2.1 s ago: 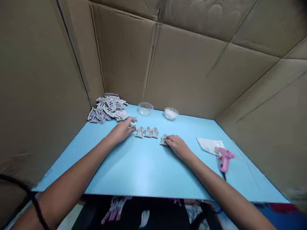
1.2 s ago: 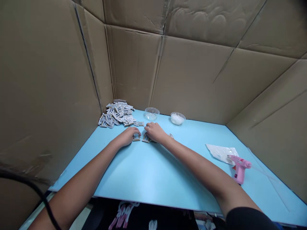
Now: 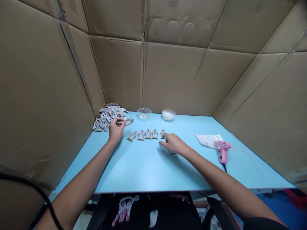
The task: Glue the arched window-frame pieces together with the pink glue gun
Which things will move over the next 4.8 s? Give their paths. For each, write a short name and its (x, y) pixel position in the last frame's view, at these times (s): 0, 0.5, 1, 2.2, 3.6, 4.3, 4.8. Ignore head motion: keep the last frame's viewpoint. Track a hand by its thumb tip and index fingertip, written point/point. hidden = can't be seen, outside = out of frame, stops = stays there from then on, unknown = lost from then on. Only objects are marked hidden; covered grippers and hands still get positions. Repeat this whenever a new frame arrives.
arched window-frame piece: (132, 136) (136, 136) (133, 134) (133, 134) (133, 134) (135, 132) (138, 130)
arched window-frame piece: (141, 135) (141, 135) (141, 135) (141, 135) (141, 135) (141, 134) (140, 127)
arched window-frame piece: (148, 134) (148, 134) (148, 134) (148, 134) (148, 134) (148, 134) (146, 127)
arched window-frame piece: (121, 121) (153, 150) (153, 149) (153, 142) stops
arched window-frame piece: hidden hidden hidden hidden (135, 145) (146, 144) (147, 136)
arched window-frame piece: hidden hidden hidden hidden (129, 146) (143, 147) (141, 138)
left hand: (128, 121)/(126, 119) (140, 144)/(140, 137) (130, 131)/(128, 126) (137, 131)/(137, 130) (130, 144)/(127, 141) (145, 143)/(144, 133) (142, 133)/(140, 126)
right hand: (160, 142)/(161, 140) (155, 145)/(155, 146) (155, 145)/(154, 143) (141, 123)/(140, 122) (143, 150)/(141, 153) (151, 144)/(151, 135) (146, 136)/(148, 129)

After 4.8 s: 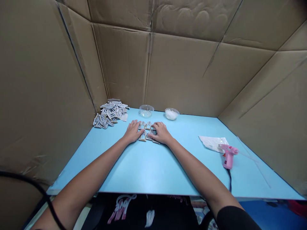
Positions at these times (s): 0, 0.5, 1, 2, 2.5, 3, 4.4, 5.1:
arched window-frame piece: (142, 136) (142, 135) (142, 135) (135, 134) stops
arched window-frame piece: hidden hidden hidden hidden hidden (129, 144) (131, 147) (117, 147)
arched window-frame piece: hidden hidden hidden hidden (143, 132) (138, 151) (142, 147) hidden
left hand: (144, 130)/(142, 123) (143, 129)/(143, 124) (144, 133)/(144, 125) (120, 114)/(116, 110) (140, 136)/(141, 132) (131, 152)/(132, 146) (119, 138)/(117, 133) (102, 159)/(99, 151)
right hand: (147, 134)/(150, 127) (160, 121)/(155, 123) (160, 124)/(158, 123) (160, 122)/(161, 125) (144, 130)/(143, 129) (143, 145)/(139, 143) (145, 137)/(144, 139) (114, 157)/(115, 145)

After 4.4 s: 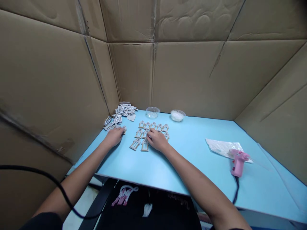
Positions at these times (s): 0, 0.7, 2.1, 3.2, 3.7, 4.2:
arched window-frame piece: (135, 144) (123, 143) hidden (133, 140) stops
arched window-frame piece: hidden hidden hidden hidden (149, 148) (151, 140)
arched window-frame piece: hidden hidden hidden (157, 151) (156, 152) (157, 144)
left hand: (126, 135)/(125, 131) (111, 152)/(109, 145) (143, 142)/(142, 130) (154, 156)/(158, 154) (149, 144)/(149, 130) (153, 138)/(152, 126)
right hand: (148, 136)/(147, 138) (120, 150)/(121, 141) (148, 151)/(148, 136) (169, 150)/(170, 151) (150, 140)/(154, 128) (151, 135)/(154, 126)

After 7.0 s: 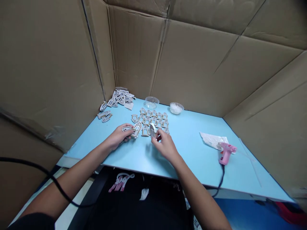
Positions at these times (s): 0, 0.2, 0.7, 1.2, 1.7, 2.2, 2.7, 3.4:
arched window-frame piece: (137, 130) (127, 135) (138, 150) (134, 146) (132, 141) (138, 142) (144, 143) (144, 143)
arched window-frame piece: (153, 131) (150, 138) (144, 140) (149, 143) (153, 146) stops
arched window-frame piece: hidden hidden hidden (148, 149) (153, 146) (158, 147) (163, 148) (161, 146)
arched window-frame piece: (135, 118) (135, 118) (135, 118) (135, 118) (135, 118) (135, 118) (130, 117) (124, 126)
left hand: (135, 130)/(134, 128) (128, 138)/(131, 135) (134, 153)/(141, 149) (145, 148)/(142, 145) (140, 142)/(140, 138) (153, 138)/(155, 133) (136, 116)/(134, 112) (126, 128)/(123, 124)
right hand: (153, 138)/(156, 139) (152, 143)/(152, 144) (143, 151)/(142, 149) (150, 149)/(151, 151) (155, 144)/(158, 148) (162, 147)/(163, 148) (164, 145)/(164, 140) (151, 155)/(150, 155)

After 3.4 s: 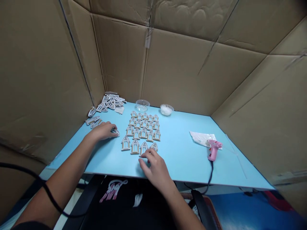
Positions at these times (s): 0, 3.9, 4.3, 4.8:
arched window-frame piece: (115, 132) (157, 151) stops
left hand: (117, 133)/(114, 129) (144, 146)/(143, 149) (134, 118)/(133, 115) (135, 119)/(134, 114)
right hand: (141, 158)/(140, 159) (158, 150)/(158, 151) (160, 116)/(158, 118) (162, 111)/(160, 111)

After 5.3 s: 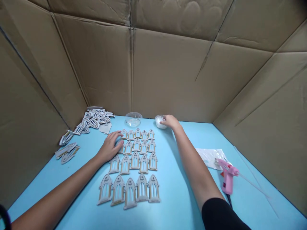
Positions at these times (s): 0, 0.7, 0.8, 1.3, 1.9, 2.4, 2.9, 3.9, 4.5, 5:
bunch of translucent white plastic panes: hidden hidden hidden (165, 120) (166, 114) (131, 128) (116, 145) (115, 147) (109, 141) (109, 139)
left hand: (123, 140)/(123, 137) (125, 140)/(125, 138) (125, 140)/(125, 138) (124, 140)/(125, 138) (123, 139)/(124, 137) (121, 143)/(121, 133) (117, 144)/(122, 136) (120, 144)/(122, 142) (116, 139)/(116, 138) (115, 137)/(115, 136)
right hand: (160, 122)/(162, 119) (160, 122)/(162, 119) (160, 122)/(162, 119) (161, 119)/(162, 116) (162, 112)/(164, 114) (130, 131)/(132, 127) (121, 143)/(123, 139) (119, 144)/(123, 143) (124, 141)/(128, 139) (125, 134)/(124, 134)

